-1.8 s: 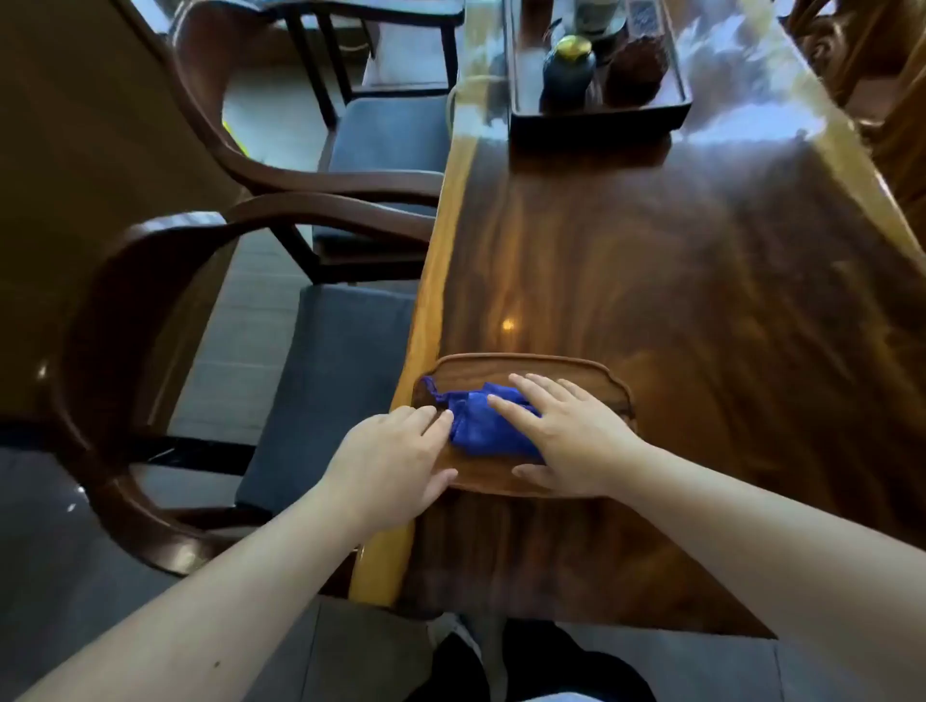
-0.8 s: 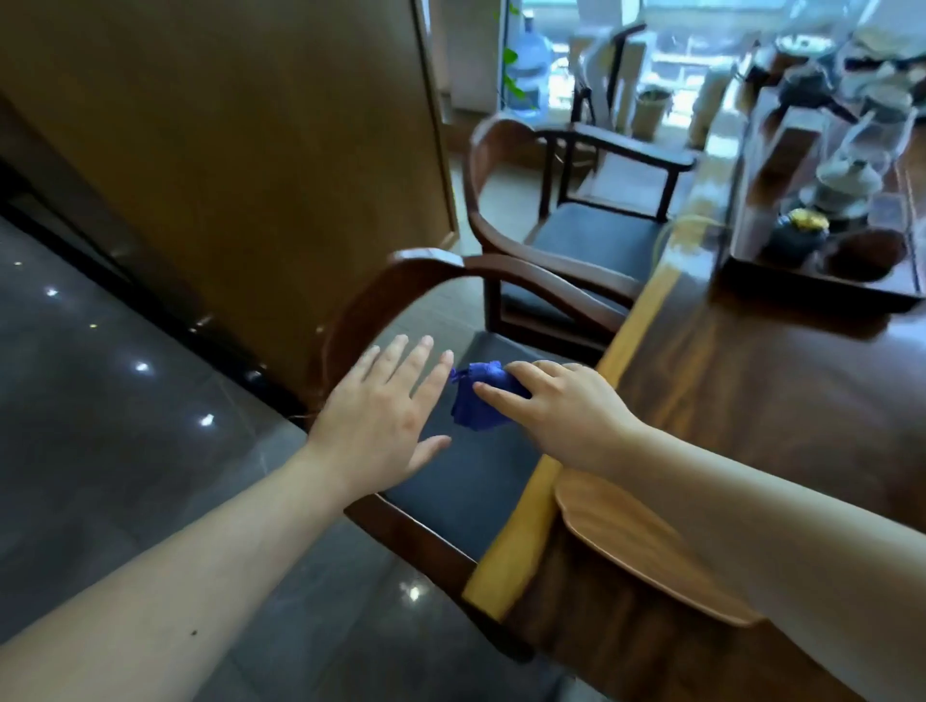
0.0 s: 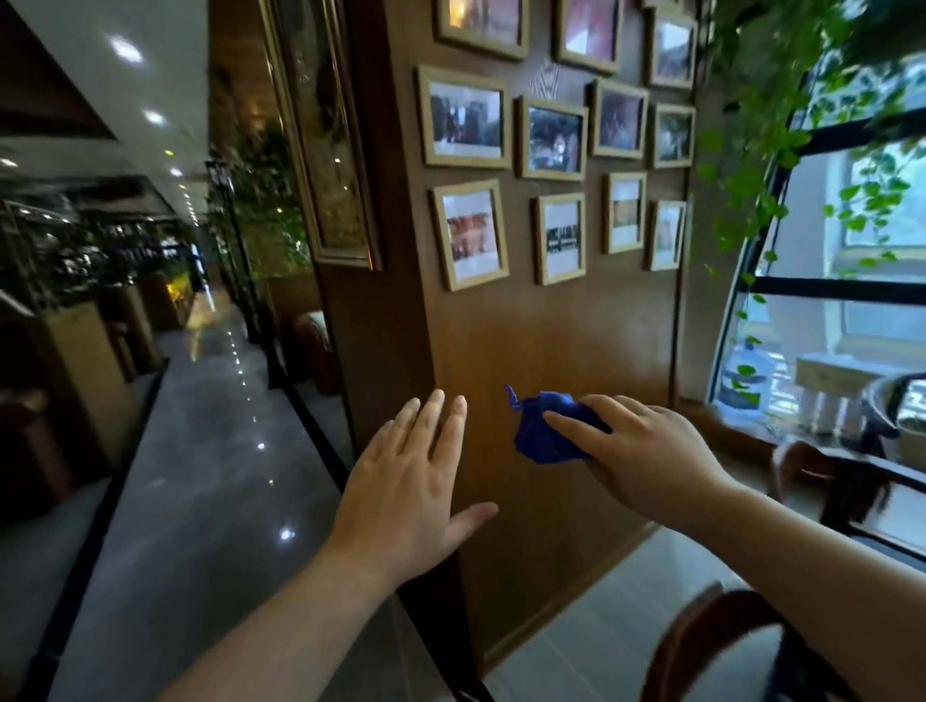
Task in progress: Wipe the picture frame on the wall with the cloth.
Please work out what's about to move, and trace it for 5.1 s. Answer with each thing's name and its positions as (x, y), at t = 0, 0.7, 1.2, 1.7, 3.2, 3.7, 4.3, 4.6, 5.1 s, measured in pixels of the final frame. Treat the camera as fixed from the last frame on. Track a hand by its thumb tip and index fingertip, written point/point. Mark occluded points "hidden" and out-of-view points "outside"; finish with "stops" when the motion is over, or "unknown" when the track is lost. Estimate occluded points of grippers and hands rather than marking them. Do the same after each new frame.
blue cloth: (558, 427) (498, 237) (474, 157) (459, 102) (479, 130) (482, 140) (529, 154) (565, 147) (562, 123)
left hand: (501, 499)/(455, 395) (449, 254)/(434, 199) (433, 182)/(425, 128) (452, 159)/(429, 101) (454, 163)/(424, 106) (454, 162)/(425, 104) (487, 182)/(475, 139) (522, 180)/(512, 138) (542, 174)/(529, 125)
right hand: (599, 464)/(558, 410) (516, 251)/(497, 222) (488, 170)/(472, 145) (468, 127)/(458, 88) (483, 149)/(477, 126) (492, 162)/(481, 143) (536, 170)/(526, 150) (572, 163)/(564, 142) (565, 139)/(563, 117)

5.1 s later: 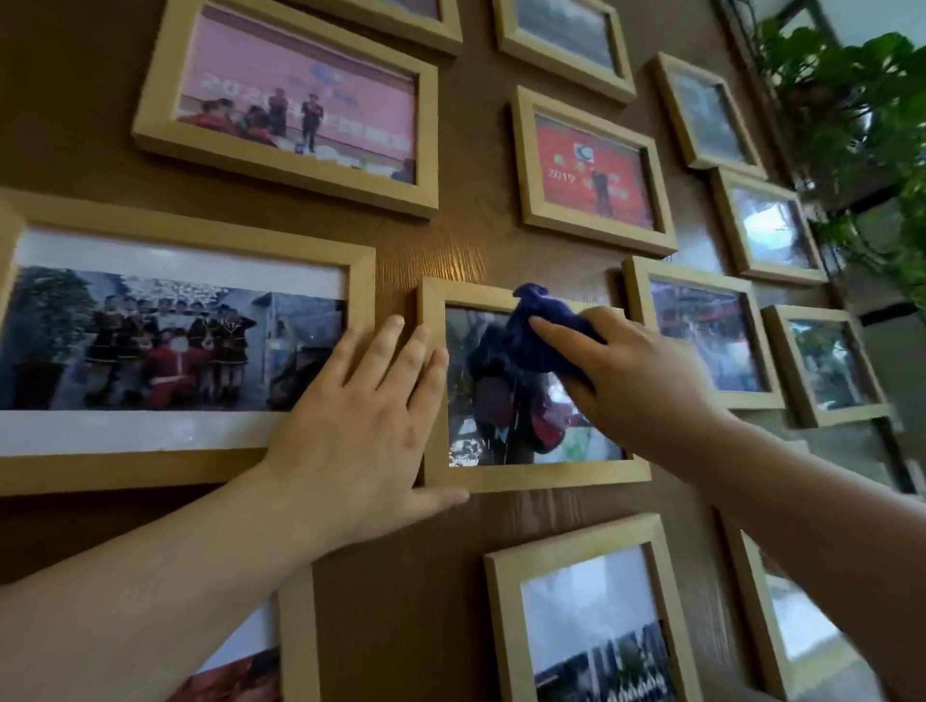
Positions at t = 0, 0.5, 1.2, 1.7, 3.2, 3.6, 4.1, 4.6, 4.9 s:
blue cloth: (546, 331) (486, 341) (475, 395) (598, 422) (756, 336) (698, 296) (730, 308) (692, 339) (753, 351)
left hand: (479, 485)/(436, 340) (473, 482)/(421, 358) (468, 483)/(417, 359) (467, 481)/(412, 358) (702, 411)/(678, 315) (699, 411)/(627, 344) (691, 406)/(624, 337) (694, 403)/(636, 331) (698, 404)/(634, 335)
right hand: (560, 373)/(545, 317) (510, 385)/(498, 320) (505, 445)/(480, 381) (616, 466)/(591, 412) (760, 371)/(752, 326) (703, 328)/(699, 278) (733, 329)/(727, 282) (696, 375)/(688, 321) (753, 372)/(745, 326)

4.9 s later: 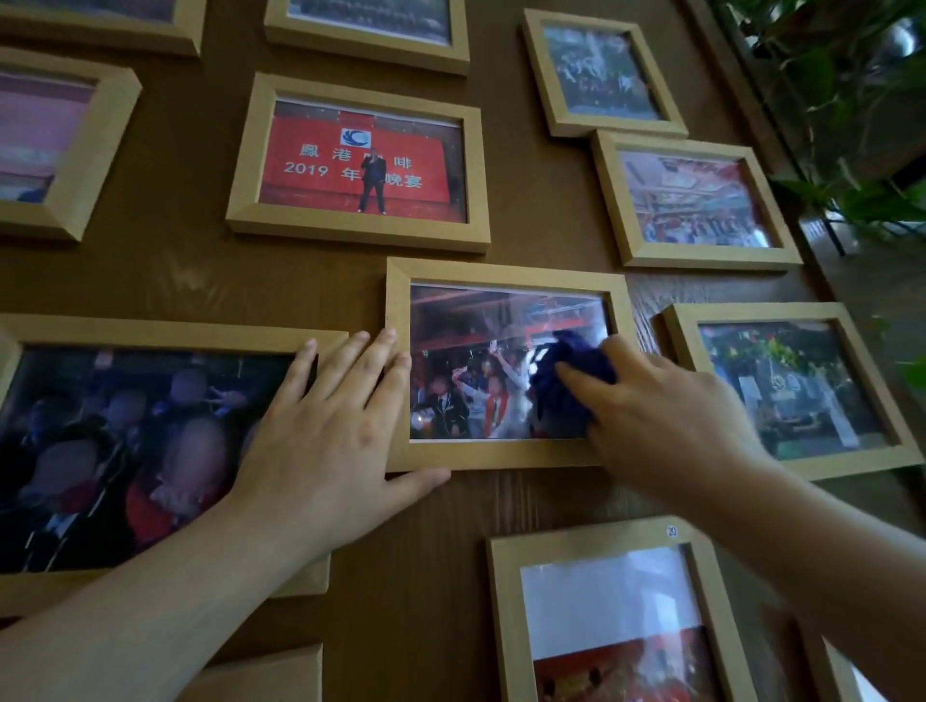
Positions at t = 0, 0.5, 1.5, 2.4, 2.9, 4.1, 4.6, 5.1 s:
blue cloth: (569, 381) (442, 393) (813, 334) (824, 357) (855, 379) (770, 426) (886, 417) outside
left hand: (449, 468)/(395, 367) (450, 470)/(398, 361) (812, 472)/(740, 342) (784, 484)/(712, 375) (772, 487)/(690, 391) (770, 484)/(703, 378) (767, 490)/(700, 381) (834, 567)/(756, 421)
right hand: (572, 413)/(554, 344) (454, 436)/(431, 378) (818, 358)/(798, 311) (826, 369)/(811, 335) (865, 406)/(844, 356) (798, 472)/(767, 419) outside/(890, 422) outside

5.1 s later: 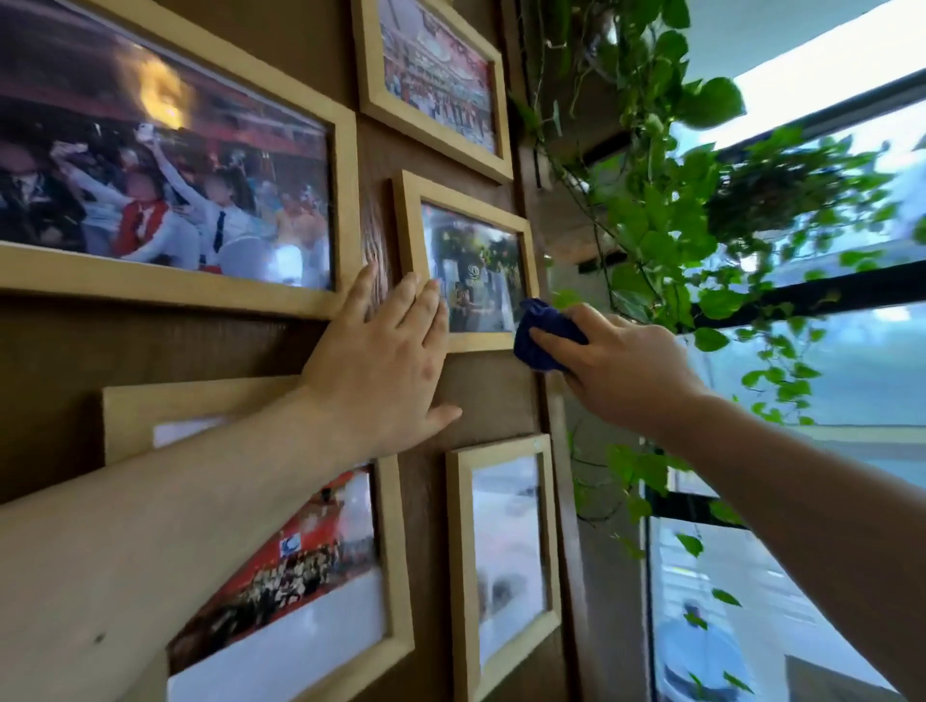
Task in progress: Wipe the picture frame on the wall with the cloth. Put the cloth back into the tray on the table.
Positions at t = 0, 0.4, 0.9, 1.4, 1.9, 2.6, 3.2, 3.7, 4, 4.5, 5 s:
blue cloth: (547, 337) (706, 488) hidden hidden hidden hidden hidden hidden hidden hidden hidden
left hand: (471, 399)/(445, 285) (556, 584)/(523, 417) unknown
right hand: (577, 373)/(545, 334) (814, 545)/(698, 476) unknown

